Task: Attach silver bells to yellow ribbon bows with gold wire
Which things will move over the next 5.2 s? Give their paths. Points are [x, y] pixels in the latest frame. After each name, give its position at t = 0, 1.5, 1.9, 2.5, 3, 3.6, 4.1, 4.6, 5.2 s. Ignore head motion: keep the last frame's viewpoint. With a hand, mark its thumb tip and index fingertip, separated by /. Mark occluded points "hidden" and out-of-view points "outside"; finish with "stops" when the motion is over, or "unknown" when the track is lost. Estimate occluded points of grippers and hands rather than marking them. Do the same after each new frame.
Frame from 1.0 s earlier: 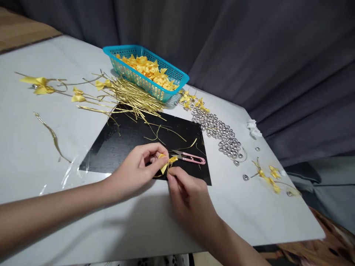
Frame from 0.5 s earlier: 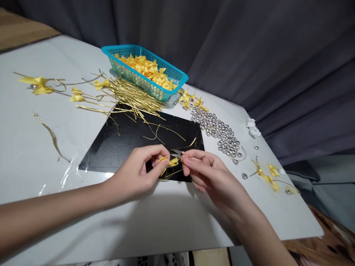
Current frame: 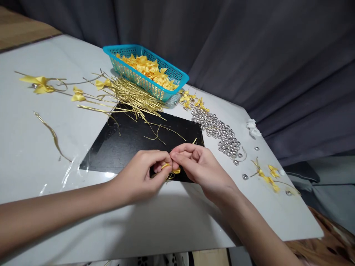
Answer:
yellow ribbon bow: [171, 168] [166, 160] stops
thin gold wire: [171, 174] [166, 168] [165, 170] [165, 173] [166, 170] [174, 170] [174, 167] [174, 168] [177, 149]
left hand: [170, 167]/[167, 176] [171, 155]/[167, 161] [170, 155]/[167, 161] [169, 155]/[166, 161] [170, 156]/[167, 162] [170, 157]/[169, 164] [169, 157]/[168, 162] [169, 158]/[168, 164] [168, 161]/[166, 167]
right hand: [168, 153]/[171, 154] [169, 175]/[165, 171] [171, 174]/[165, 175] [170, 177]/[167, 183] [168, 178]/[166, 182] [167, 151]/[170, 156] [172, 134]/[174, 143] [170, 141]/[175, 148] [184, 117]/[187, 133]

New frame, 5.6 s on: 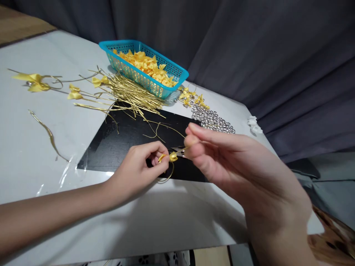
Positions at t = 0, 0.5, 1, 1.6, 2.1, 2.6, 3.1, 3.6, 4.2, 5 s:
thin gold wire: [181, 151] [189, 142] [189, 139] [192, 140] [197, 145] [196, 164] [172, 166] [170, 164] [174, 158] [177, 166]
left hand: [169, 160]/[169, 163] [171, 156]/[169, 163] [172, 156]/[174, 159] [174, 159]/[176, 161] [172, 159]/[173, 158] [172, 156]/[172, 157] [174, 154]/[172, 158] [175, 154]/[171, 158] [173, 148]/[170, 153] [173, 153]/[171, 158]
right hand: [188, 122]/[186, 139] [208, 106]/[208, 112] [211, 117]/[215, 110] [213, 114]/[217, 113] [220, 119]/[218, 127] [246, 144]/[246, 147] [174, 162]/[175, 164] [164, 161]/[169, 167] [172, 160]/[174, 156] [189, 152]/[188, 164]

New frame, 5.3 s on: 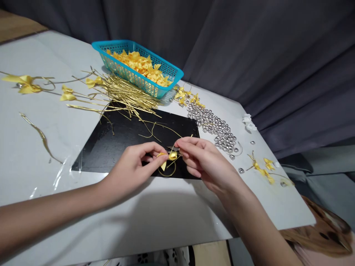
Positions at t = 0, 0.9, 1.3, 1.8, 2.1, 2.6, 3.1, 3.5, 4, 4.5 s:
thin gold wire: [174, 162] [171, 167] [165, 166] [162, 167] [162, 166] [170, 164] [168, 168] [165, 167] [162, 168] [160, 167]
left hand: [171, 156]/[169, 160] [169, 152]/[169, 158] [168, 151]/[168, 157] [167, 150]/[166, 156] [166, 149]/[163, 154] [168, 154]/[166, 160] [169, 159]/[169, 165] [168, 151]/[165, 156] stops
right hand: [174, 141]/[177, 147] [175, 158]/[175, 162] [173, 170]/[164, 169] [172, 172]/[162, 174] [172, 171]/[160, 168] [179, 147]/[180, 153] [164, 144]/[169, 152] [168, 157]/[172, 161] [173, 168]/[165, 168] [173, 170]/[163, 165]

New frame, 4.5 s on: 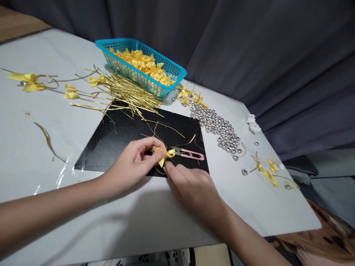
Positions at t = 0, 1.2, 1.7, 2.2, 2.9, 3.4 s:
thin gold wire: [163, 168] [162, 167] [161, 167] [164, 166] [169, 162] [168, 144]
right hand: [176, 171]/[166, 165] [170, 173]/[166, 164] [168, 173]/[165, 163] [170, 164]/[164, 165] [167, 139]/[169, 143] [171, 119]/[173, 124]

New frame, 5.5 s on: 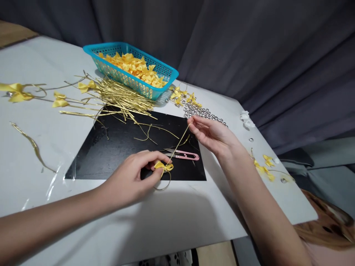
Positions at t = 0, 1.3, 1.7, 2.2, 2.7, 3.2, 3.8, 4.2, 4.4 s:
yellow ribbon bow: [164, 167] [173, 160] [172, 158] [163, 168] [159, 168] [159, 170] stops
thin gold wire: [177, 147] [173, 137] [163, 134] [173, 139] [167, 157] [167, 160] stops
pink thread snips: [184, 154] [184, 154] [184, 154] [184, 154] [178, 154] [193, 162] [184, 178] [183, 180] [182, 180]
left hand: [165, 166]/[171, 166] [172, 166]/[169, 170] [173, 158]/[174, 148] [176, 172]/[177, 155] [176, 178]/[176, 149] [177, 180]/[177, 148] [177, 184]/[180, 150] [178, 184]/[180, 149] [177, 184]/[179, 147]
right hand: [191, 116]/[194, 116] [172, 105]/[176, 108] [164, 97]/[167, 103] [180, 111]/[181, 114] [186, 157]/[180, 158] [202, 164]/[194, 160] [187, 173]/[188, 192] [187, 178]/[188, 194] [185, 178]/[188, 194]

